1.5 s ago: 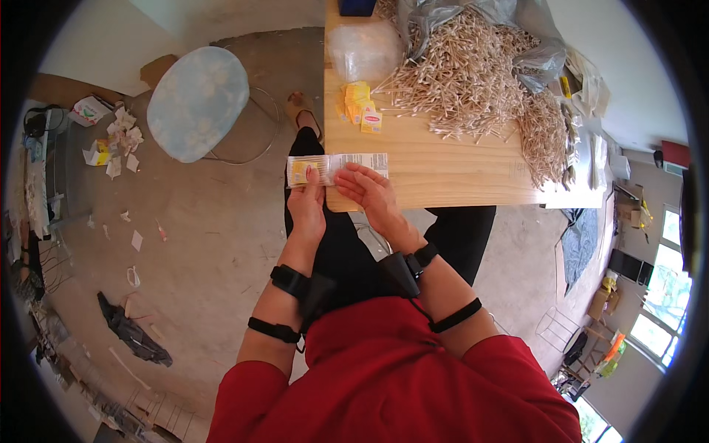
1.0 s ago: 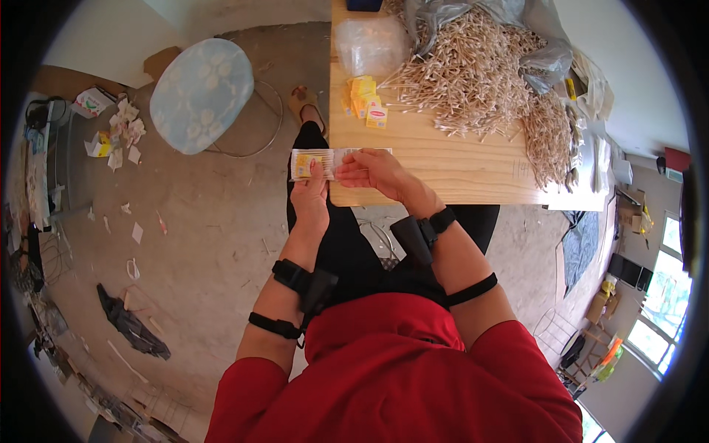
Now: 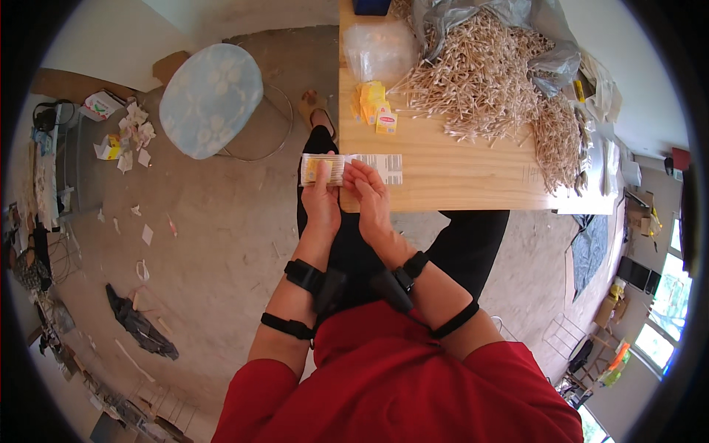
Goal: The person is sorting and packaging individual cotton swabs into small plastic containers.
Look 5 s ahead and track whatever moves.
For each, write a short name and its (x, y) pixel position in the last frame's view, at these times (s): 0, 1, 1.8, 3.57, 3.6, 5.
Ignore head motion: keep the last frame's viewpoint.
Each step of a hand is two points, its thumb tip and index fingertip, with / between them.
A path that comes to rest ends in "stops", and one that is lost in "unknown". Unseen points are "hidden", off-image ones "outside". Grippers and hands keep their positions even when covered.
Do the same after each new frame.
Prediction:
clear packet of cotton swabs with yellow label: (323, 169) (321, 173) (318, 172) (448, 187) (451, 187) (466, 204)
left hand: (319, 162)/(325, 155) (320, 166)/(328, 158) (316, 165)/(326, 157) (436, 192)/(434, 177) (448, 192)/(454, 178) (459, 200)/(461, 185)
right hand: (358, 178)/(352, 161) (348, 191)/(351, 161) (345, 191)/(350, 163) (459, 196)/(459, 190) (461, 195)/(460, 190) (485, 193)/(481, 194)

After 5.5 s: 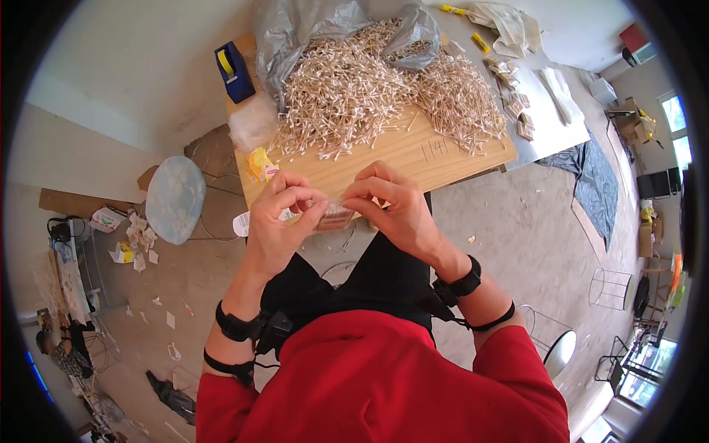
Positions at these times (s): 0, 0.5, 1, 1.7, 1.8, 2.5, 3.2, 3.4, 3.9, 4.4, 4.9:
clear packet of cotton swabs with yellow label: (335, 215) (332, 224) (337, 221) (329, 196) (330, 196) (336, 196) (337, 198) (338, 195) (336, 197) (338, 194) (335, 189)
left hand: (323, 209)/(321, 199) (320, 220)/(316, 213) (317, 221)/(311, 217) (328, 197)/(325, 192) (328, 197)/(325, 192) (332, 197)/(329, 193) (336, 200)/(334, 194) (336, 198)/(332, 191) (335, 199)/(333, 194) (336, 199)/(334, 194) (299, 195)/(287, 175)
right hand: (352, 203)/(351, 197) (351, 215)/(352, 209) (360, 214)/(362, 210) (338, 198)/(339, 193) (339, 198)/(340, 193) (347, 197)/(343, 193) (341, 200)/(345, 194) (343, 196)/(345, 190) (348, 195)/(344, 192) (349, 195)/(345, 190) (350, 192)/(352, 190)

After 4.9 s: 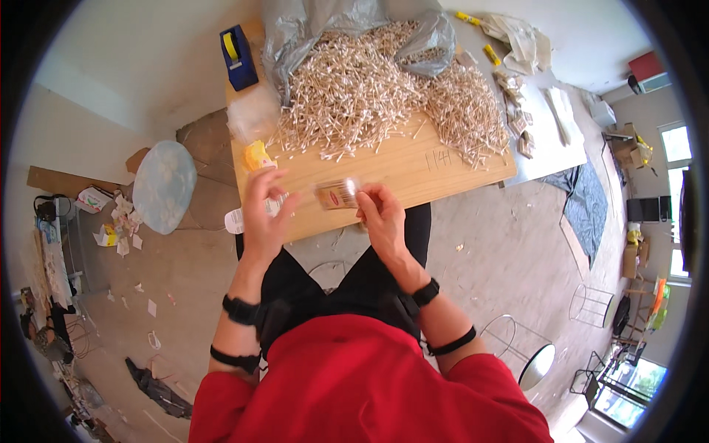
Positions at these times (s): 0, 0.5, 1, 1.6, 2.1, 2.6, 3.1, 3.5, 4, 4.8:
clear packet of cotton swabs with yellow label: (337, 195) (286, 242) (308, 278) (290, 205) (315, 202) (316, 203) (322, 197) stops
left hand: (299, 200)/(289, 178) (279, 260)/(261, 226) (294, 302)/(280, 266) (256, 213)/(249, 198) (310, 207)/(309, 200) (312, 202)/(308, 202) (318, 199)/(316, 193) (317, 196)/(315, 190) (318, 198)/(315, 194) (315, 200)/(313, 196)
right hand: (352, 200)/(354, 197) (304, 245)/(286, 219) (307, 247)/(296, 237) (316, 207)/(316, 199) (325, 203)/(326, 201) (318, 202)/(324, 198) (326, 197)/(327, 191) (325, 194)/(327, 192) (323, 198)/(328, 194) (323, 200)/(328, 195)

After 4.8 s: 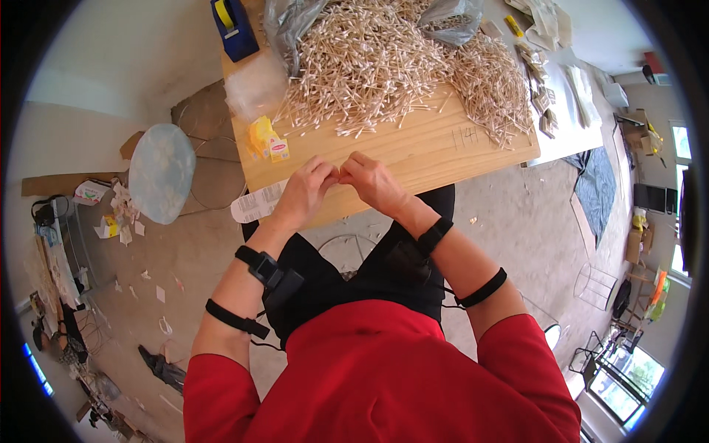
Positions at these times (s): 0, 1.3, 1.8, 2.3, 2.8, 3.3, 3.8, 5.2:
clear packet of cotton swabs with yellow label: (339, 177) (357, 362) (341, 398) (342, 203) (336, 184) (332, 182) (336, 180) (347, 199)
left hand: (333, 181)/(331, 178) (361, 385)/(348, 383) (366, 436)/(317, 414) (300, 221)/(273, 187) (331, 185)/(330, 178) (330, 180)/(327, 175) (335, 182)/(330, 179) (331, 214)/(320, 208)
right hand: (342, 181)/(347, 176) (320, 324)/(306, 306) (315, 361)/(294, 337) (375, 192)/(358, 181) (347, 183)/(346, 173) (335, 174)/(340, 173) (345, 178)/(345, 179) (390, 236)/(416, 189)

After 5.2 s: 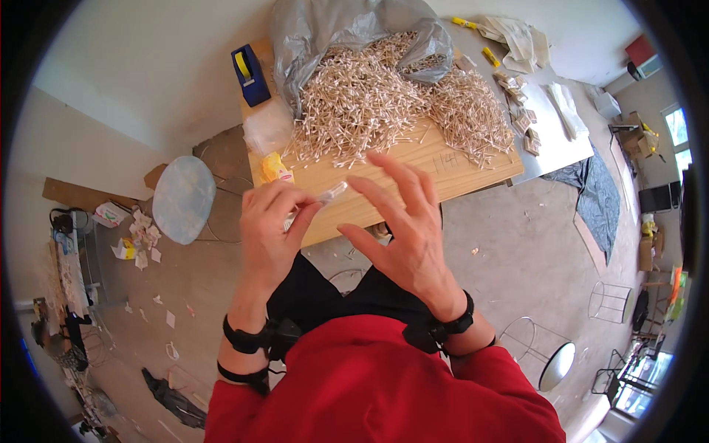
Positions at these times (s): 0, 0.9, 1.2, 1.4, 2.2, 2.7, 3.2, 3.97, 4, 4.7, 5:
clear packet of cotton swabs with yellow label: (329, 195) (319, 216) (325, 213) (326, 215) (328, 219) (329, 221) (326, 223) (325, 225) (325, 226) (344, 223) (363, 229)
left hand: (317, 206)/(309, 202) (322, 222)/(318, 212) (331, 222)/(325, 207) (331, 220)/(324, 208) (327, 225)/(324, 213) (328, 229)/(326, 215) (323, 228)/(320, 222) (314, 220)/(314, 215) (314, 219)/(315, 215) (338, 219)/(335, 215) (359, 222)/(353, 219)
right hand: (359, 217)/(366, 170) (330, 213)/(330, 211) (331, 208)/(330, 205) (333, 210)/(333, 205) (334, 222)/(330, 213) (335, 220)/(334, 213) (331, 221)/(332, 218) (338, 215)/(338, 214) (339, 215)/(339, 214) (357, 226)/(358, 220) (374, 225)/(379, 222)

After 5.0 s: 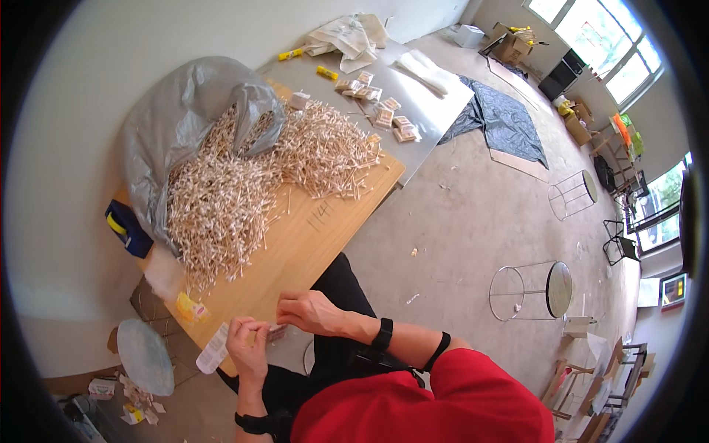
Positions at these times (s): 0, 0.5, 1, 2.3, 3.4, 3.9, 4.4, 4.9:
clear packet of cotton swabs with yellow label: (274, 330) (358, 152) hidden hidden hidden hidden hidden hidden
small empty clear plastic bag: hidden hidden hidden (167, 277) (206, 381) (211, 377) (213, 377) (215, 394)
left hand: (266, 327)/(261, 328) (263, 334)/(265, 328) (228, 324)/(228, 324) (178, 285)/(176, 285) (203, 393)/(213, 391) (211, 384)/(211, 385) (214, 387)/(207, 383) (214, 401)/(207, 397)
right hand: (281, 321)/(284, 316) (374, 157)/(369, 161) (390, 167)/(386, 164) (320, 315)/(313, 319) (208, 372)/(217, 374) (210, 370)/(213, 368) (218, 366)/(227, 366) (208, 386)/(213, 385)

